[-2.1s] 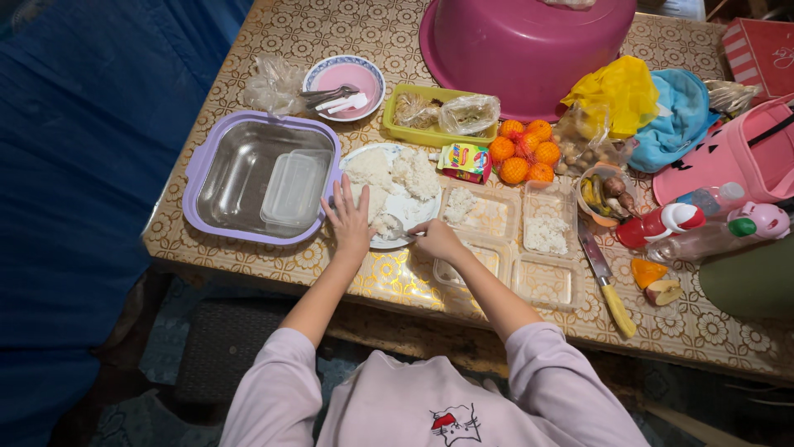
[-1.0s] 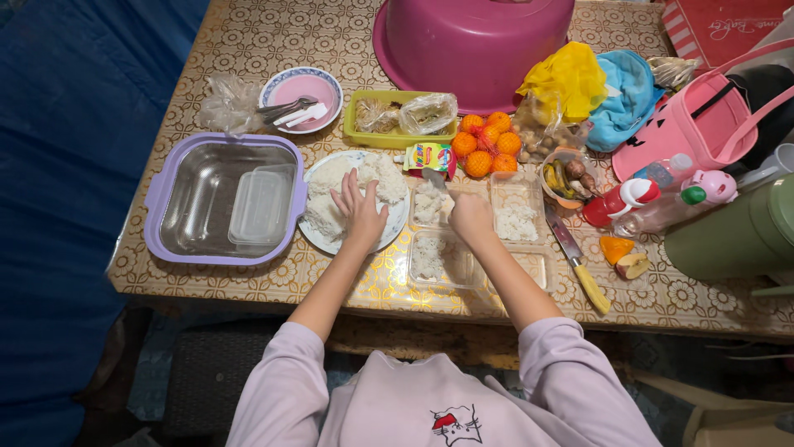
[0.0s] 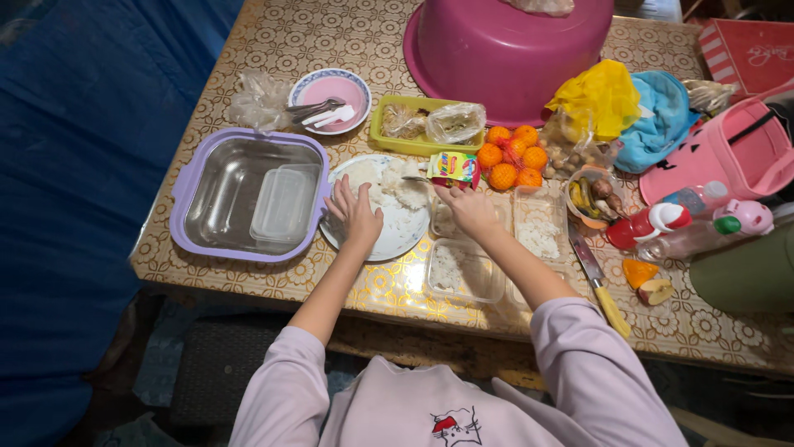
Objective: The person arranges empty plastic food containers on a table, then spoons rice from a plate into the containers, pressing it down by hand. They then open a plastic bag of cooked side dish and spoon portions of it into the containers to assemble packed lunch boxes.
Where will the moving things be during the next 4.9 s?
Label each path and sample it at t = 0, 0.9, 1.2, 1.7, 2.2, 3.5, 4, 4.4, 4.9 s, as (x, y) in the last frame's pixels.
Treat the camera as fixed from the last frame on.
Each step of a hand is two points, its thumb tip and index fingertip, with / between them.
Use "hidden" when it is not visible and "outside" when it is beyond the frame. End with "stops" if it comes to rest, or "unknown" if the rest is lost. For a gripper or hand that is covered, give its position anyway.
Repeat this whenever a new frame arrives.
metal spoon: (429, 180) (423, 193) (425, 195) (425, 220) (450, 214) (577, 290) (565, 295) (557, 286) (566, 300)
clump of white rice: (411, 194) (405, 208) (406, 208) (401, 215) (424, 196) (543, 293) (539, 290) (539, 292) (540, 297)
left hand: (380, 212)/(370, 187) (392, 218)/(370, 184) (394, 226)/(375, 182) (390, 223)/(370, 177) (407, 214)/(393, 183) (525, 309)/(528, 263) (521, 310)/(522, 259) stops
right hand: (456, 203)/(438, 186) (453, 205)/(430, 194) (451, 209)/(431, 198) (433, 224)/(428, 217) (463, 224)/(453, 216) (595, 316)/(585, 295) (587, 327)/(572, 298) (566, 311)/(562, 288) (591, 324)/(572, 297)

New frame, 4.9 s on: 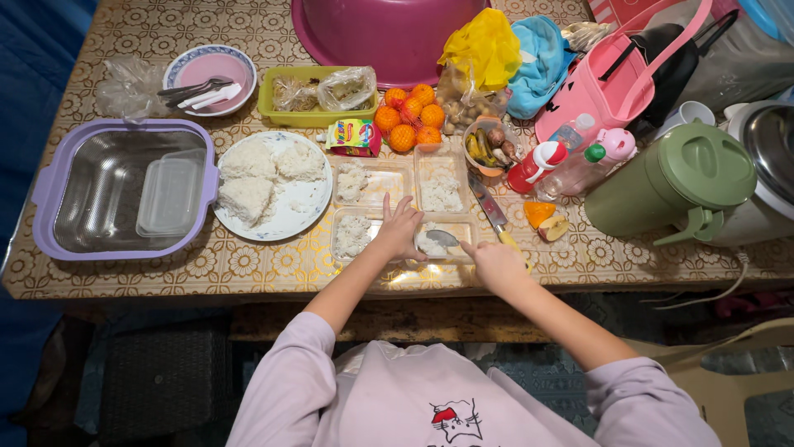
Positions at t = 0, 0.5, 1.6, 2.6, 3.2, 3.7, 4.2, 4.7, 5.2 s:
metal spoon: (457, 243) (441, 249) (456, 246) (466, 234) (452, 230) (475, 241) (460, 246) (455, 251) (473, 243)
right hand: (480, 261)/(462, 240) (455, 267)/(451, 252) (458, 262)/(462, 250) (483, 240)/(473, 234) (470, 240)/(460, 234) (495, 256)/(481, 242) (473, 257)/(466, 250) (466, 258)/(460, 253) (481, 269)/(483, 263)

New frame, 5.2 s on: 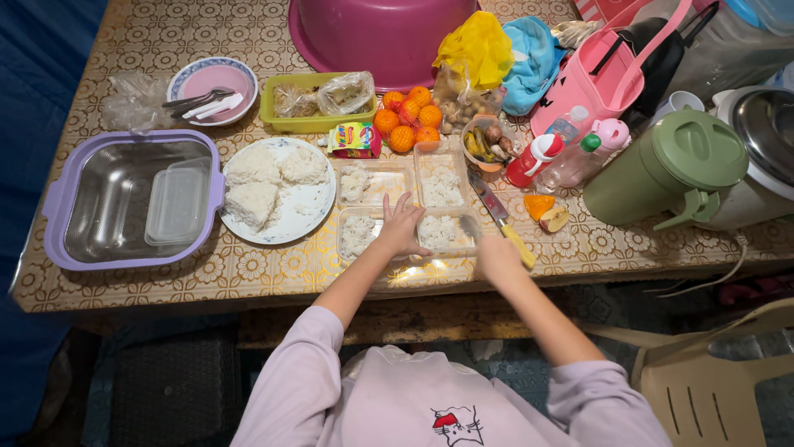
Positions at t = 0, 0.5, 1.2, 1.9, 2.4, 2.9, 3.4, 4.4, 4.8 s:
metal spoon: (476, 237) (466, 235) (466, 229) (463, 241) (472, 236) (435, 211) (375, 189) (278, 202) (274, 210)
left hand: (427, 259)/(421, 210) (426, 258)/(420, 210) (428, 256)/(421, 208) (428, 257)/(421, 209) (431, 251)/(422, 209) (348, 199)/(343, 196) (313, 197)/(309, 204) (265, 208)/(258, 212) (271, 190)/(260, 191)
right hand: (486, 262)/(487, 256) (479, 252)/(474, 243) (475, 257)/(476, 245) (474, 262)/(473, 257) (484, 256)/(479, 246) (449, 227)/(440, 216) (386, 209)/(376, 197) (305, 232)/(307, 219) (306, 186)/(313, 179)

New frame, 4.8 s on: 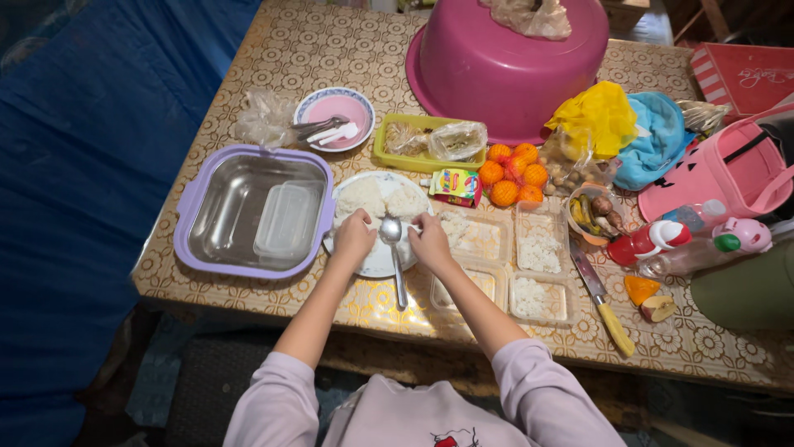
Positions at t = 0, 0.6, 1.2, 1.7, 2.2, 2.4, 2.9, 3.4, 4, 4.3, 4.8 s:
clear plastic bag of cooked green vegetables: (457, 140) (457, 140) (461, 142) (447, 142) (463, 140) (461, 172) (445, 206) (437, 231) (432, 237) (438, 235) (446, 240)
left hand: (376, 228)/(365, 226) (420, 174)/(418, 176) (445, 146)/(436, 148) (440, 132)/(452, 129) (455, 128)/(462, 129) (454, 155)/(460, 156) (404, 187)/(433, 185) (436, 223)/(429, 221) (432, 227)/(418, 221) (429, 220)/(425, 220) (442, 221)/(440, 221)
right hand: (410, 229)/(417, 223) (444, 216)/(445, 216) (475, 221)/(474, 223) (481, 215)/(479, 217) (484, 177)/(477, 184) (486, 172)/(456, 189) (471, 201)/(447, 198) (465, 216)/(450, 216) (460, 232)/(442, 225) (464, 226)/(448, 223) (473, 232)/(453, 229)

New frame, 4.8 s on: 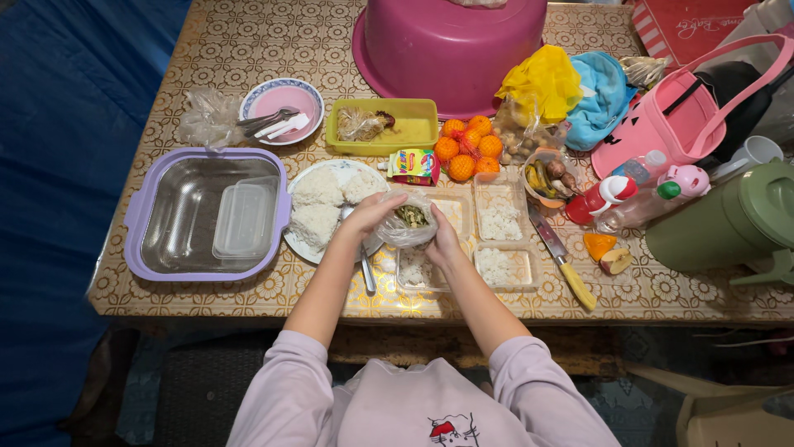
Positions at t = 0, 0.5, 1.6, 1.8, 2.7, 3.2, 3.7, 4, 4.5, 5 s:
metal spoon: (363, 252) (363, 252) (363, 252) (363, 252) (364, 230) (395, 198) (417, 179) (433, 182) (443, 182) (447, 195)
clear plastic bag of cooked green vegetables: (406, 216) (395, 203) (361, 191) (357, 187) (314, 185) (331, 182) (374, 187) (399, 188) (417, 192) (412, 198)
left hand: (400, 199)/(400, 199) (382, 197)/(402, 194) (343, 180)/(363, 169) (334, 181)/(354, 169) (294, 177)/(311, 164) (315, 178)/(333, 168) (353, 178)/(378, 170) (373, 179)/(398, 171) (402, 191)/(413, 188) (411, 193)/(419, 186)
right hand: (433, 205)/(414, 205) (427, 197)/(409, 193) (382, 217)/(402, 179) (387, 205)/(405, 183) (369, 242)/(377, 240) (416, 211)/(414, 204) (442, 196)/(438, 184) (453, 197)/(445, 189) (462, 206)/(457, 201) (458, 206)/(455, 200)

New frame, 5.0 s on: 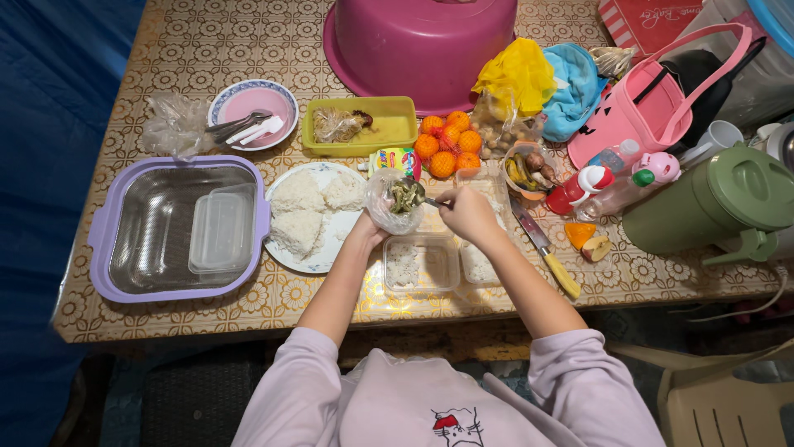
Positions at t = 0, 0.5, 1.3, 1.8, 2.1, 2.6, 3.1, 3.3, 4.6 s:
metal spoon: (433, 201) (432, 209) (438, 212) (437, 211) (440, 209) (454, 213) (449, 222) (450, 224) (459, 205)
clear plastic bag of cooked green vegetables: (396, 201) (401, 206) (405, 207) (400, 209) (399, 209) (374, 205) (373, 207) (374, 207) (383, 204)
left hand: (394, 197)/(402, 189) (393, 192)/(408, 191) (386, 185)/(407, 185) (392, 189)/(406, 189) (386, 187)/(403, 187) (357, 189)/(373, 183) (351, 191)/(369, 183) (351, 191)/(369, 183) (363, 193)/(381, 187)
right hand: (443, 209)/(440, 203) (444, 218)/(440, 212) (446, 222)/(444, 214) (445, 222)/(441, 214) (451, 218)/(446, 211) (467, 221)/(462, 214) (465, 237)/(455, 227) (464, 243)/(457, 230) (477, 209)/(467, 207)

